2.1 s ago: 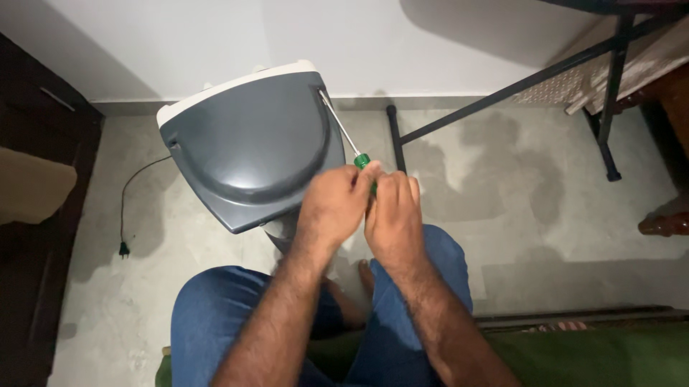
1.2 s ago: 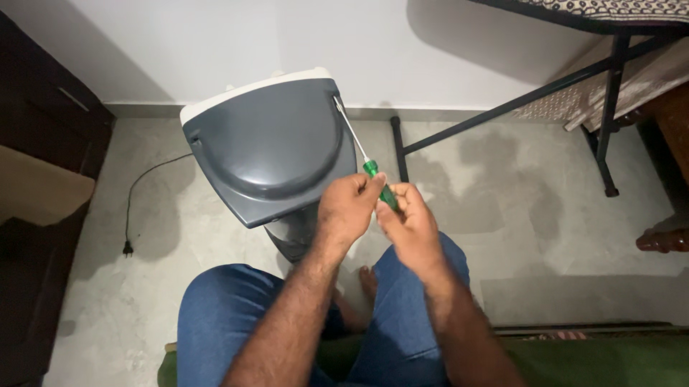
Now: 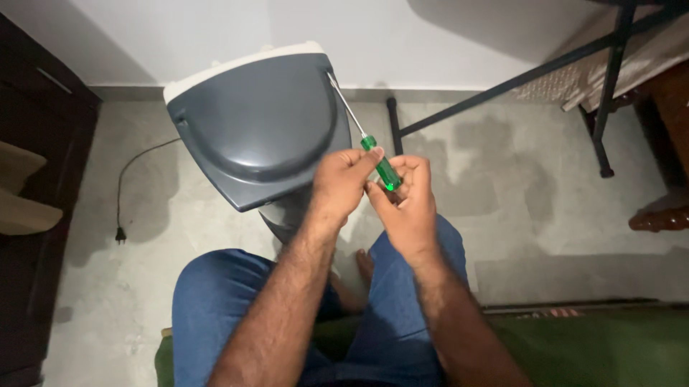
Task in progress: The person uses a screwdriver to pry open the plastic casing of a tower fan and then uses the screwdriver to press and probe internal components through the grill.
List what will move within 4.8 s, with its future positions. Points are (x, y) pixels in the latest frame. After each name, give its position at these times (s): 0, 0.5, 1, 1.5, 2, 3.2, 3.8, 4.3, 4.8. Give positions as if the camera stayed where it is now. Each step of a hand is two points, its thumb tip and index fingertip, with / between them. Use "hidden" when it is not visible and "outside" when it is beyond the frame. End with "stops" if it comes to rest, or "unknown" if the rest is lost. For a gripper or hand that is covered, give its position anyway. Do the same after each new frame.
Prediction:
green screwdriver handle: (382, 166) (376, 163) (381, 165) (382, 165) (381, 164) (412, 178) (472, 207) (635, 85) (539, 87)
metal screwdriver shaft: (348, 106) (343, 102) (346, 104) (345, 104) (345, 103) (383, 110) (437, 139) outside outside
left hand: (379, 146)/(375, 177) (375, 146)/(372, 173) (379, 144)/(380, 171) (380, 144)/(383, 168) (375, 145)/(388, 159) (358, 134)/(384, 144) (396, 63)/(402, 65) outside outside
right hand: (375, 182)/(392, 168) (373, 182)/(389, 172) (375, 181)/(392, 169) (376, 179)/(392, 164) (378, 179)/(397, 171) (428, 178)/(427, 177) (489, 214)/(491, 209) (656, 102)/(659, 102) (545, 103)/(540, 75)

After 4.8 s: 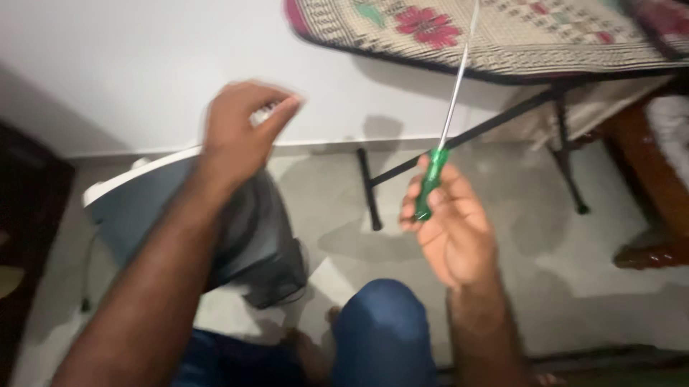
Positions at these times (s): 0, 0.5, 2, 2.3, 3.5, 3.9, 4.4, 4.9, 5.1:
grey and white tower fan: (231, 231) (207, 229) (177, 228) (192, 222) (240, 210) (247, 213) (261, 223) (166, 234) (178, 224)
green screwdriver handle: (431, 183) (258, 259) (176, 243) (224, 170) (280, 222) (304, 244) (303, 146) (214, 173) (264, 192)
metal screwdriver shaft: (454, 95) hidden (134, 292) (171, 193) (241, 253) (265, 274) (258, 104) (162, 121) (240, 131)
left hand: (294, 107)/(287, 103) (130, 172)/(153, 179) (76, 213)/(112, 196) (123, 177)/(144, 160) (229, 247)/(178, 218) (213, 280)/(172, 231) (241, 160)/(222, 126) (112, 159)/(110, 138) (66, 159)/(67, 162)
right hand: (438, 198)/(429, 172) (217, 274)/(253, 263) (142, 275)/(170, 224) (195, 211)/(216, 153) (250, 236)/(282, 200) (270, 258)/(304, 231) (277, 143)/(292, 141) (188, 173)/(208, 171) (248, 190)/(249, 192)

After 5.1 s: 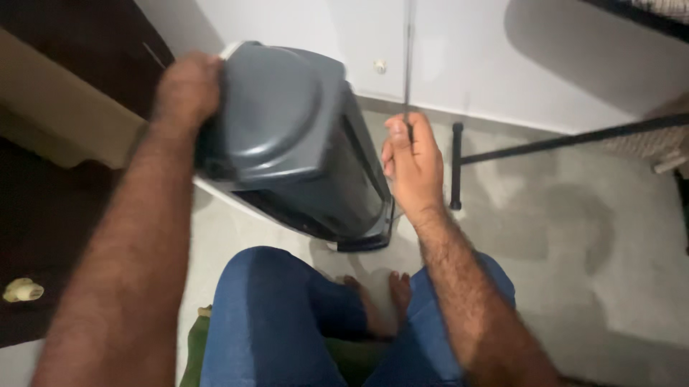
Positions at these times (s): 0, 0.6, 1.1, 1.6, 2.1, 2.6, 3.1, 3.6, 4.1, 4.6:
grey and white tower fan: (296, 145) (253, 155) (245, 174) (249, 221) (273, 211) (279, 194) (267, 186) (275, 182) (265, 185) (266, 199)
green screwdriver handle: (408, 131) (412, 159) (384, 201) (377, 200) (377, 178) (382, 171) (409, 186) (388, 167) (379, 135) (382, 132)
metal screwdriver shaft: (408, 59) (404, 108) (372, 178) (354, 182) (359, 158) (369, 145) (397, 137) (381, 133) (351, 101) (356, 91)
left hand: (218, 54)/(210, 58) (163, 55)/(141, 52) (160, 187)/(163, 193) (127, 251)/(144, 255) (138, 254)/(169, 243) (177, 231)/(176, 230) (207, 249)/(175, 243) (200, 243)/(169, 237) (282, 251)/(263, 281) (297, 238)/(260, 285)
right hand: (396, 124)/(390, 128) (399, 150)/(400, 160) (366, 204)/(374, 198) (364, 210)/(376, 207) (367, 185)/(373, 182) (368, 176)/(376, 174) (388, 152)/(393, 152) (366, 141)/(376, 138) (350, 121)/(350, 105) (352, 111)/(354, 93)

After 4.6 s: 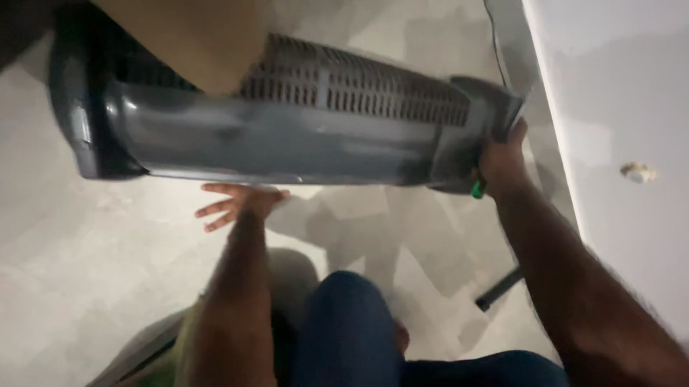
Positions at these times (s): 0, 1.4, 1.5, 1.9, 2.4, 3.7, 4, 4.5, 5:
grey and white tower fan: (291, 120) (323, 132) stops
green screwdriver handle: (479, 187) (404, 209) (407, 203) (420, 249) (425, 259) (429, 246) (419, 242) (385, 240) (376, 177)
metal screwdriver shaft: (517, 116) (457, 142) (453, 164) (455, 210) (475, 237) (450, 243) (443, 245) (431, 247) (421, 250)
left hand: (283, 183)/(200, 189) (339, 177)/(351, 180) (393, 203)/(400, 202) (435, 248)/(427, 238) (441, 265)/(432, 266) (426, 259)/(420, 244) (412, 238)/(405, 225) (390, 260)/(357, 241) (376, 199)/(361, 175)
right hand: (483, 131)/(510, 113) (430, 179)/(412, 180) (418, 192)/(403, 193) (439, 222)/(429, 232) (497, 216)/(477, 231) (448, 254)/(443, 241) (426, 234)/(418, 251) (392, 244)/(394, 252) (432, 238)/(417, 247)

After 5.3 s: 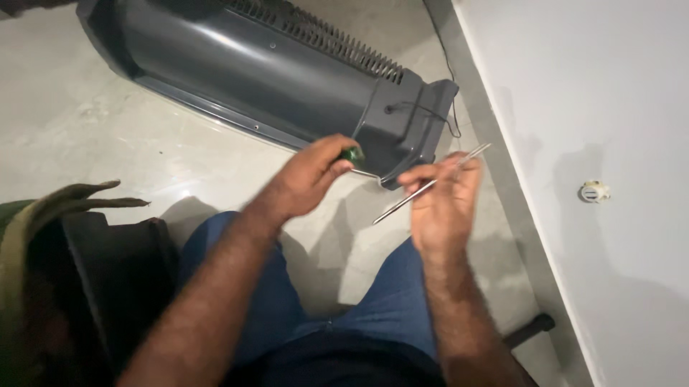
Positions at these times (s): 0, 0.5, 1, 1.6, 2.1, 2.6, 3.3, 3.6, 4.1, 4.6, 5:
green screwdriver handle: (351, 155) (368, 183) (370, 193) (373, 187) (356, 178) (354, 181) (341, 183) (345, 186) (290, 149) (314, 162) (324, 165)
metal screwdriver shaft: (432, 184) (484, 180) (477, 184) (458, 181) (425, 180) (373, 188) (373, 188) (372, 187) (372, 187) (353, 182) (357, 180)
left hand: (353, 162)/(356, 148) (369, 188)/(379, 178) (366, 192)/(380, 203) (380, 196)/(375, 182) (363, 188)/(359, 167) (358, 193)/(356, 174) (345, 199)/(352, 174) (348, 198)/(347, 180) (306, 167)/(308, 143) (317, 165)/(324, 158) (322, 165)/(325, 162)
right hand: (450, 165)/(447, 157) (553, 170)/(493, 192) (546, 164)/(486, 200) (505, 158)/(458, 195) (474, 150)/(483, 139) (378, 194)/(376, 199) (358, 197)/(353, 209) (359, 200)/(358, 203) (377, 198)/(371, 207) (363, 194)/(363, 190) (362, 192)/(363, 187)

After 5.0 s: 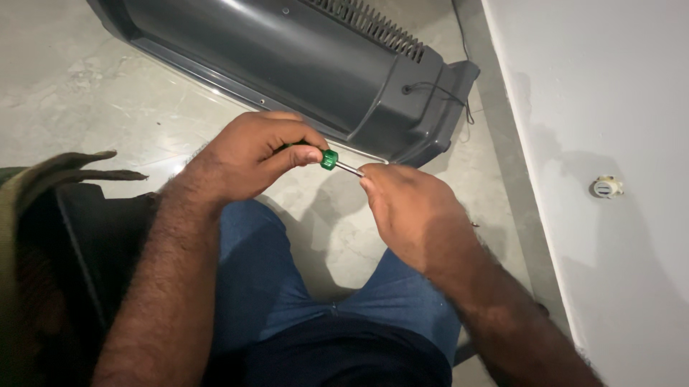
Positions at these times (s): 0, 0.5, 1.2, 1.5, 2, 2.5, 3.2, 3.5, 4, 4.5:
grey and white tower fan: (291, 54) (291, 54) (291, 54) (291, 54) (291, 54) (291, 54) (299, 73) (302, 59) (274, 61) (276, 79)
green screwdriver handle: (323, 157) (341, 169) (338, 179) (353, 189) (364, 209) (440, 209) (426, 220) (440, 116) (467, 97) (447, 138)
metal screwdriver shaft: (357, 172) (360, 176) (373, 189) (396, 185) (392, 143) (422, 160) (397, 179) (413, 87) (434, 57) (387, 111)
left hand: (322, 157)/(324, 154) (342, 173)/(338, 164) (336, 181)/(335, 181) (345, 187)/(350, 192) (364, 205)/(373, 212) (333, 159)/(324, 148) (270, 139)/(273, 139) (268, 142)/(276, 137) (252, 137)/(264, 130) (278, 132)/(276, 124)
right hand: (363, 183)/(363, 179) (358, 183)/(365, 184) (387, 192)/(394, 200) (403, 185)/(418, 169) (373, 202)/(366, 195) (429, 205)/(429, 200) (416, 216)/(421, 206) (436, 124)/(438, 108) (458, 96)/(460, 87) (424, 137)/(425, 118)

